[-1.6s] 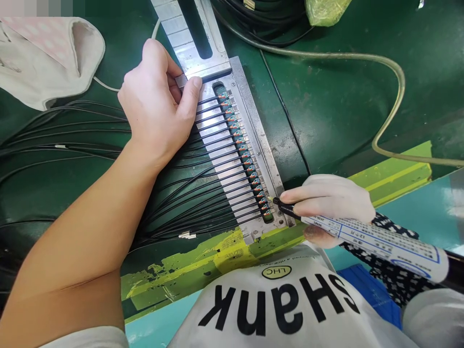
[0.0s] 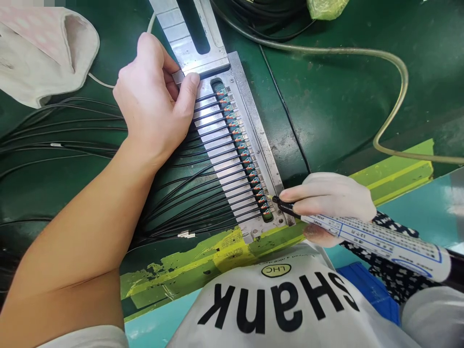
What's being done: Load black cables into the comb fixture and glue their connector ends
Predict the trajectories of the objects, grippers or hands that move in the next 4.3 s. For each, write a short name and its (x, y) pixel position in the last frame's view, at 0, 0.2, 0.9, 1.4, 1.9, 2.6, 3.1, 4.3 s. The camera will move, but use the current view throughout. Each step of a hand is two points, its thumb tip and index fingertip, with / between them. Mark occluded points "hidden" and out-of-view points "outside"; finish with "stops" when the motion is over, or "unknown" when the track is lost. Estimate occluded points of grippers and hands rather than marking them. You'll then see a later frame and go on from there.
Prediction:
glue dispenser pen: (378, 241) (379, 241) (384, 259) (384, 257) (397, 266) (399, 266) (392, 261) (397, 264)
left hand: (193, 88)/(179, 74) (192, 90)/(181, 75) (193, 90)/(179, 77) (192, 89)/(180, 77) (193, 87)/(182, 76) (195, 86)/(179, 78) (206, 81)/(186, 84) (197, 86)/(181, 80)
right hand: (300, 231)/(294, 214) (301, 230)/(293, 217) (309, 247)/(298, 229) (306, 242)/(298, 224) (311, 245)/(302, 230) (312, 245)/(303, 230) (309, 241)/(298, 224) (313, 248)/(302, 228)

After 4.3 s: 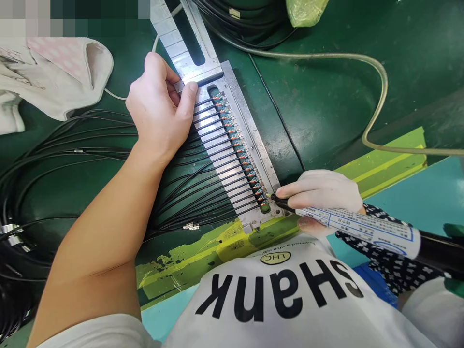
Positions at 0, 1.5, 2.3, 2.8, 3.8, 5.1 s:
glue dispenser pen: (367, 229) (373, 247) (372, 243) (373, 252) stops
right hand: (298, 224)/(289, 209) (299, 233)/(294, 222) (299, 231)/(292, 216) (304, 239)/(295, 224) (306, 242)/(297, 228) (306, 243)/(297, 228)

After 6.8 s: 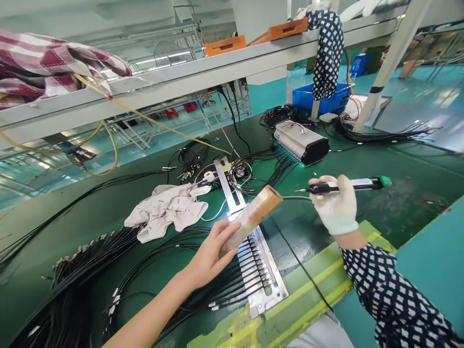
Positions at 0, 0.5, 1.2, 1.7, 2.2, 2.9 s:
glue dispenser pen: (347, 186) (304, 193) (266, 173) hidden hidden hidden
tan tube cover: (250, 217) (260, 243) (266, 212) (273, 182) (269, 184) (256, 190)
metal comb fixture: (256, 263) (256, 263) (256, 263) (256, 263) (229, 251) (261, 249)
left hand: (232, 250)/(237, 226) (238, 287)/(244, 255) (255, 250)/(250, 222) (231, 241)/(223, 226) (229, 241)/(221, 226) (224, 314)/(231, 324)
right hand: (339, 175)/(322, 181) (281, 208)/(270, 206) (255, 214)/(258, 210) (238, 175)/(239, 167) (192, 145)/(196, 151) (278, 316)/(265, 299)

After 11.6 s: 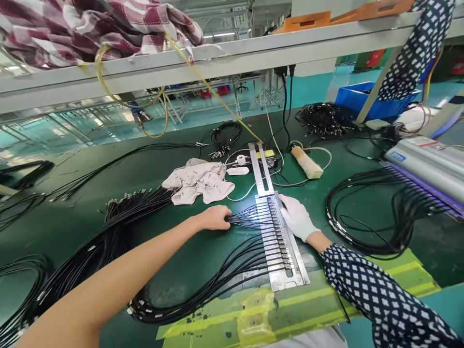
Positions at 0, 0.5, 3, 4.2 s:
black cable bundle: (199, 266) (204, 267) (178, 247) hidden
left hand: (228, 226)/(225, 223) (236, 222)/(226, 228) (212, 234)/(208, 208) (240, 233)/(238, 234)

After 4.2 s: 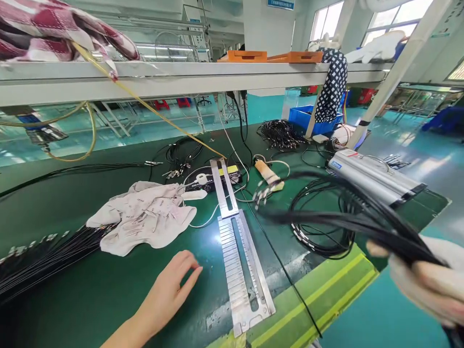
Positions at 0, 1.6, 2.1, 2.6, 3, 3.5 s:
black cable bundle: hidden outside hidden outside (152, 328) (150, 321)
left hand: (199, 273)/(197, 275) outside outside outside (176, 268)/(164, 277) (214, 240)/(210, 238)

